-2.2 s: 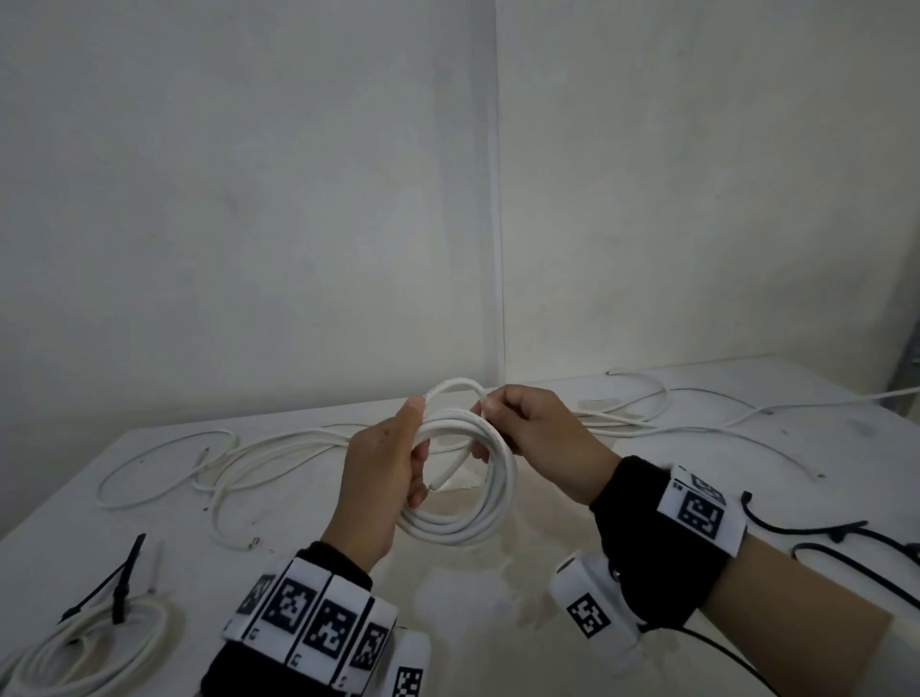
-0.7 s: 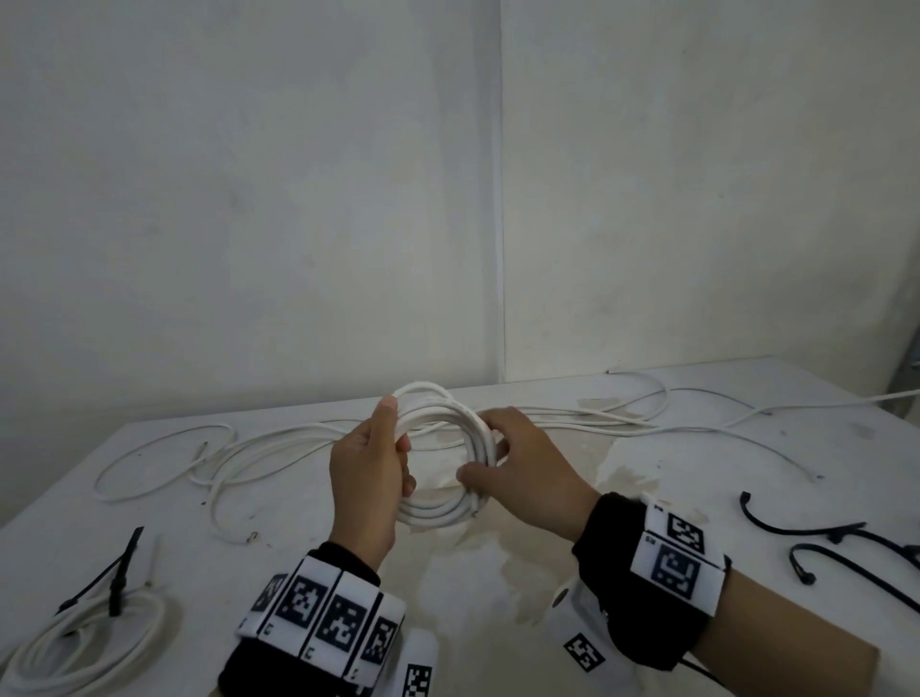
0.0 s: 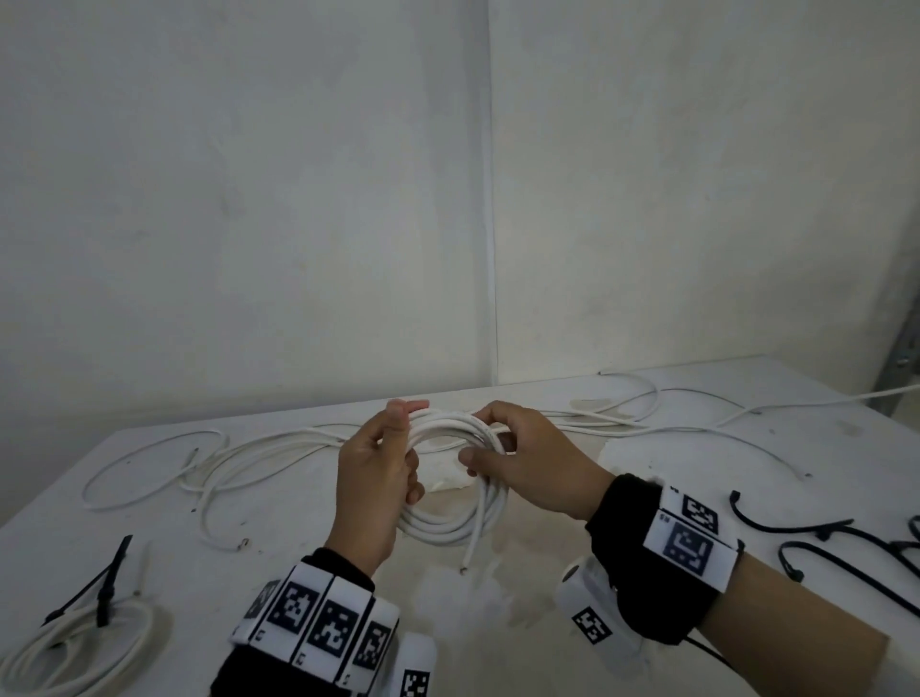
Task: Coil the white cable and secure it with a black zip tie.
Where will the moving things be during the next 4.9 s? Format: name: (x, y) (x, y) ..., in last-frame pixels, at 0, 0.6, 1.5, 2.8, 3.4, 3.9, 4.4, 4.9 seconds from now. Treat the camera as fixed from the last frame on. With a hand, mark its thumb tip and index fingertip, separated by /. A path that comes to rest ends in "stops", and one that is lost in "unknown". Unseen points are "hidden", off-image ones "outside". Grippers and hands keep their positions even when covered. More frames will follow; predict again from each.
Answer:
coiled white cable: (453, 479) (439, 466) (458, 484) (524, 513) (562, 505) (657, 532) (664, 526) (608, 507)
black zip tie: (851, 569) (851, 569) (851, 569) (851, 569) (851, 569) (851, 569) (851, 569) (703, 485)
left hand: (393, 394)/(429, 403) (402, 412)/(421, 419) (417, 403)/(421, 457) (515, 420)/(507, 469) (541, 423)/(534, 467) (634, 445)/(625, 491) (634, 450)/(625, 493) (579, 439)/(570, 480)
right hand: (455, 451)/(460, 427) (447, 417)/(457, 444) (464, 391)/(453, 434) (525, 397)/(521, 452) (569, 412)/(563, 447) (674, 438)/(664, 485) (847, 550)/(844, 547) (687, 474)/(700, 487)

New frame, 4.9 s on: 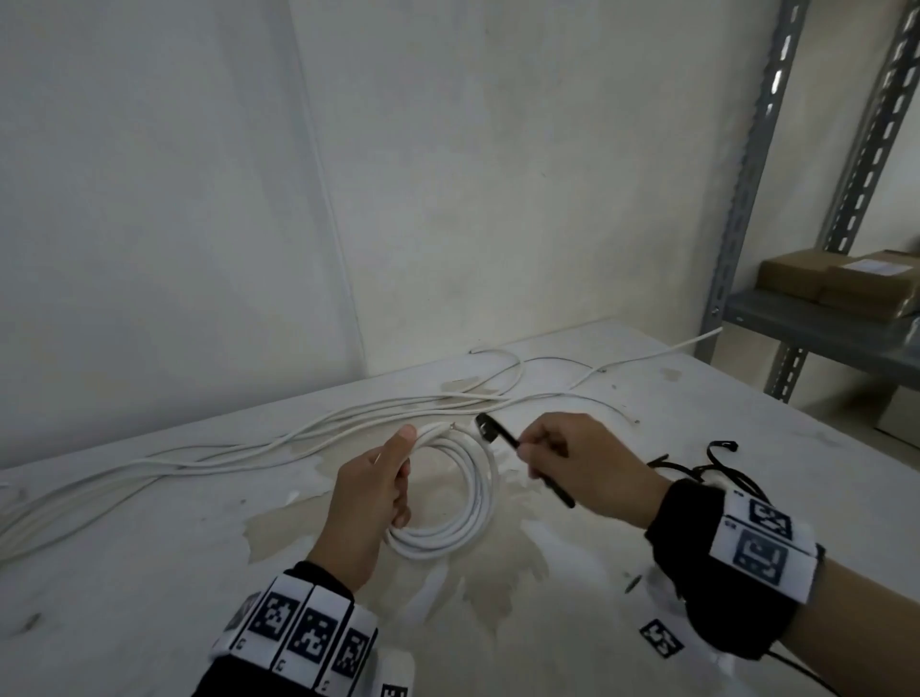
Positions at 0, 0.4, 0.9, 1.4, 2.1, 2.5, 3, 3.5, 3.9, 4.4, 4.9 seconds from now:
coiled white cable: (443, 492) (368, 493) (331, 510) (328, 529) (313, 535) (288, 540) (275, 529) (289, 537) (303, 555) (299, 557) (287, 545)
black zip tie: (523, 454) (388, 490) (321, 484) (293, 465) (291, 478) (264, 484) (242, 468) (249, 478) (265, 496) (263, 455) (236, 441)
left hand: (412, 428)/(403, 471) (334, 433)/(332, 485) (302, 446)/(318, 435) (286, 440)/(322, 448) (283, 442)/(293, 484) (257, 446)/(292, 465) (241, 438)/(275, 450) (258, 454)/(281, 457) (285, 467)/(305, 473) (285, 465)/(304, 476) (267, 457)/(287, 471)
right hand: (515, 445)/(521, 456) (405, 492)/(414, 475) (332, 472)/(346, 470) (308, 463)/(299, 479) (299, 464)/(318, 495) (271, 468)/(293, 501) (273, 470)/(276, 489) (279, 438)/(283, 450) (271, 426)/(262, 458) (259, 432)/(285, 461) (278, 418)/(279, 436)

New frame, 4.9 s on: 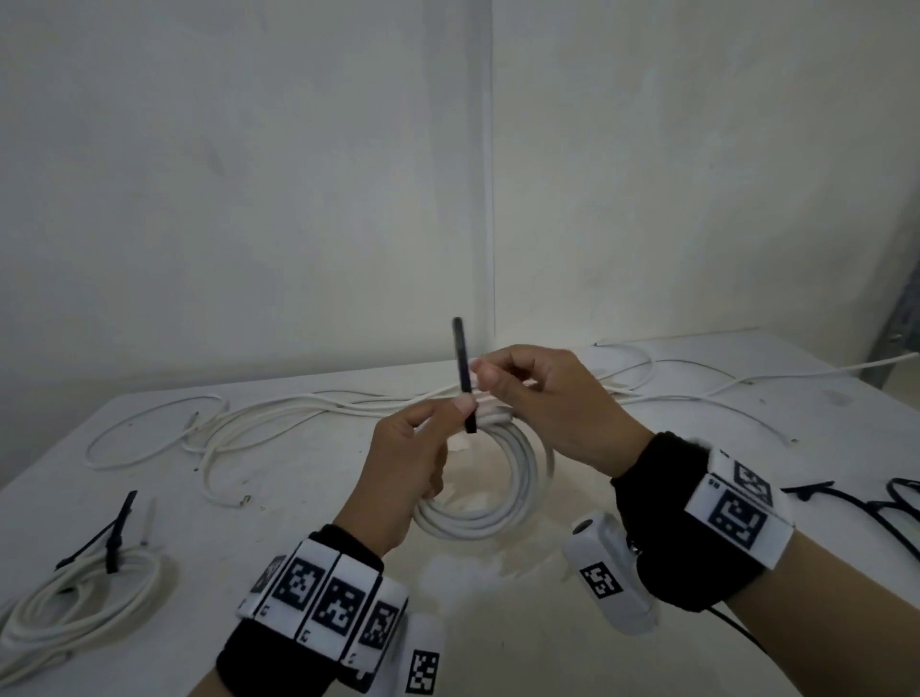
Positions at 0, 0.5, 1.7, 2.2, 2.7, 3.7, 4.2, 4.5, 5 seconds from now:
coiled white cable: (479, 476) (471, 466) (475, 487) (471, 487) (455, 482) (316, 511) (160, 560) (152, 608) (162, 595)
black zip tie: (464, 377) (442, 367) (463, 385) (457, 387) (446, 383) (328, 408) (170, 470) (167, 526) (168, 520)
left hand: (468, 398)/(482, 413) (446, 386)/(463, 412) (459, 401)/(476, 425) (438, 394)/(462, 435) (395, 385)/(423, 444) (293, 458)/(311, 448) (129, 496)/(142, 523) (130, 532)/(131, 558) (143, 535)/(123, 544)
right hand: (479, 367)/(473, 384) (512, 397)/(467, 402) (498, 415)/(496, 419) (496, 397)/(461, 418) (500, 371)/(445, 418) (342, 408)/(328, 448) (288, 427)/(273, 463) (289, 426)/(280, 460) (314, 422)/(311, 451)

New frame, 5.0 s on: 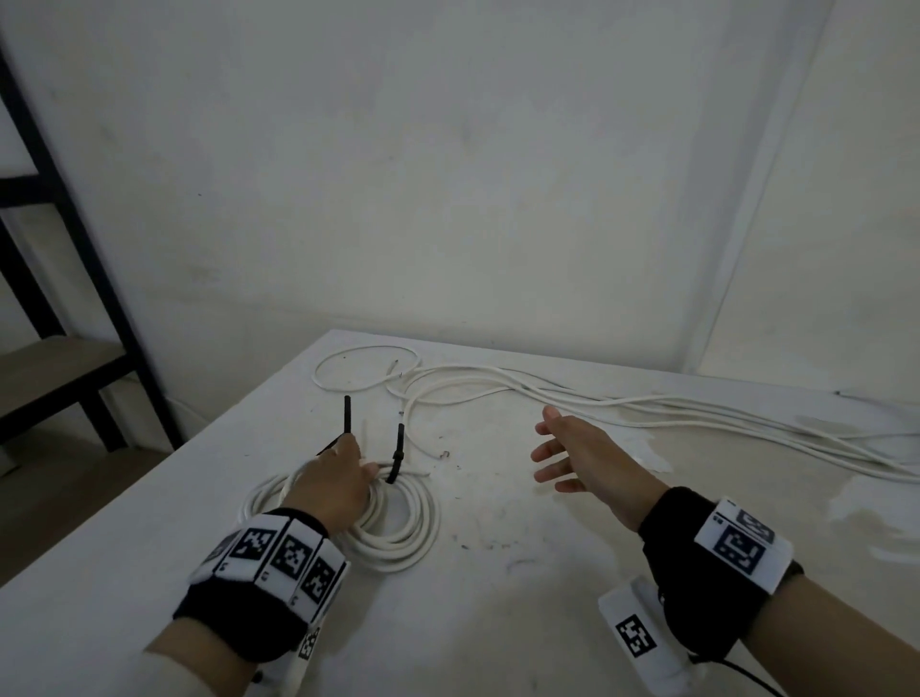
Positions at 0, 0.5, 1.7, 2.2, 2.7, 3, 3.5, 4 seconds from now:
coiled white cable: (388, 519) (397, 489) stops
long white cable: (597, 402) (597, 402) (537, 364) (589, 291) (610, 310) (618, 336) (654, 300) (725, 271)
left hand: (372, 459)/(353, 461) (345, 361)/(332, 374) (432, 376)/(428, 376) (482, 354)/(469, 362) (418, 308)/(411, 324) (459, 273)/(446, 290) (645, 286)/(617, 295) (554, 296)/(537, 326)
right hand: (545, 402)/(529, 429) (546, 412)/(551, 429) (569, 375)/(574, 385) (633, 289)/(628, 303) (787, 284)/(777, 288) (798, 334)/(783, 335) (648, 311)/(635, 326) (837, 284)/(833, 309)

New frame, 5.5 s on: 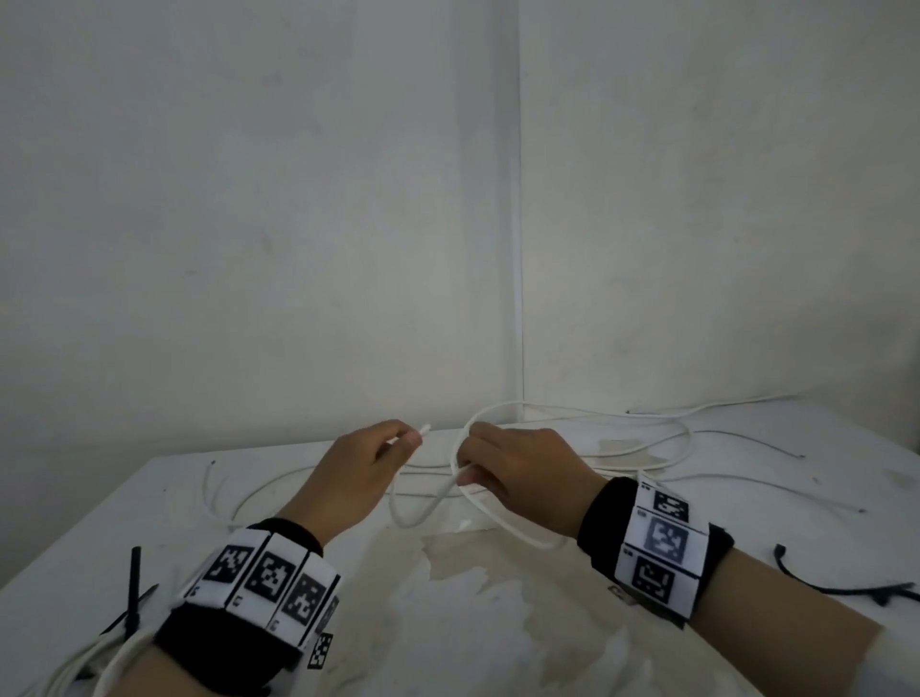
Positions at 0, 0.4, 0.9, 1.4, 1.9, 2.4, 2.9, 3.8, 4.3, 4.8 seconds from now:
long white cable: (457, 467) (453, 473) (429, 459) (426, 472) (447, 480) (443, 473) (448, 476) (470, 480) (458, 487) (477, 483)
left hand: (417, 431)/(424, 450) (458, 463)/(423, 497) (396, 403)/(419, 433) (401, 412)/(419, 448) (431, 431)/(417, 461) (436, 432)/(430, 448) (433, 422)/(424, 453) (457, 465)/(424, 463) (418, 451)/(409, 469) (443, 445)/(453, 493)
right hand: (451, 461)/(466, 464) (454, 420)/(466, 433) (487, 411)/(457, 389) (440, 443)/(450, 464) (475, 421)/(472, 449) (467, 418)/(448, 440) (477, 419)/(461, 444) (488, 421)/(479, 439) (474, 439)/(476, 462) (501, 430)/(502, 451)

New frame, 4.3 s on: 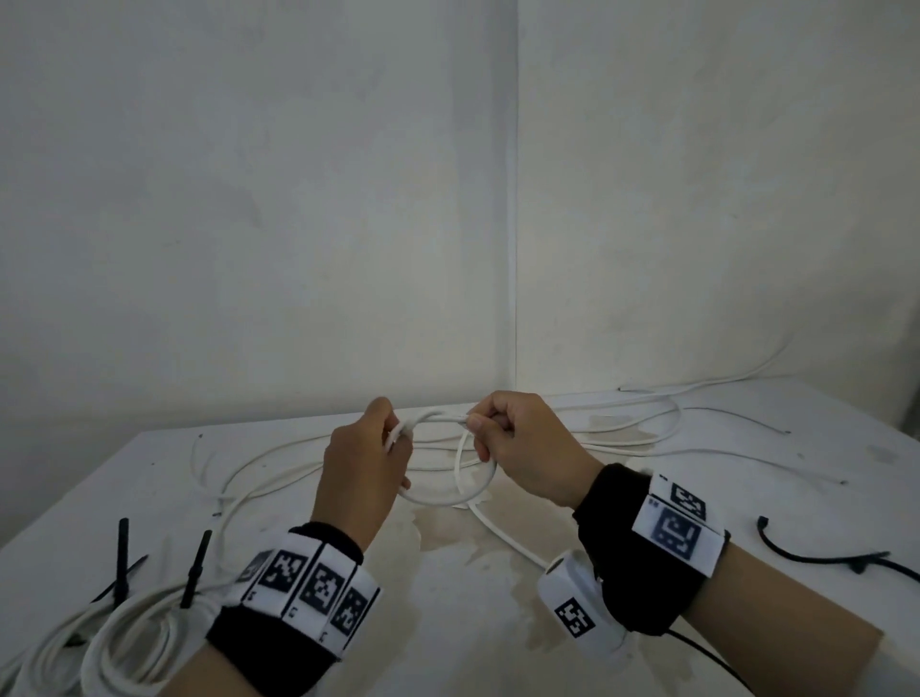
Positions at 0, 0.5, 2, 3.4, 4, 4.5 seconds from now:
long white cable: (448, 458) (468, 454) (396, 394) (465, 477) (411, 409) (344, 387)
left hand: (408, 423)/(399, 440) (434, 417)/(444, 464) (305, 372)/(321, 403) (447, 413)/(454, 467) (344, 363)/(352, 399) (277, 355)/(290, 382)
right hand: (465, 411)/(467, 433) (493, 402)/(493, 423) (543, 394)/(524, 374) (472, 389)/(480, 403) (520, 396)/(502, 395) (472, 457)/(474, 464)

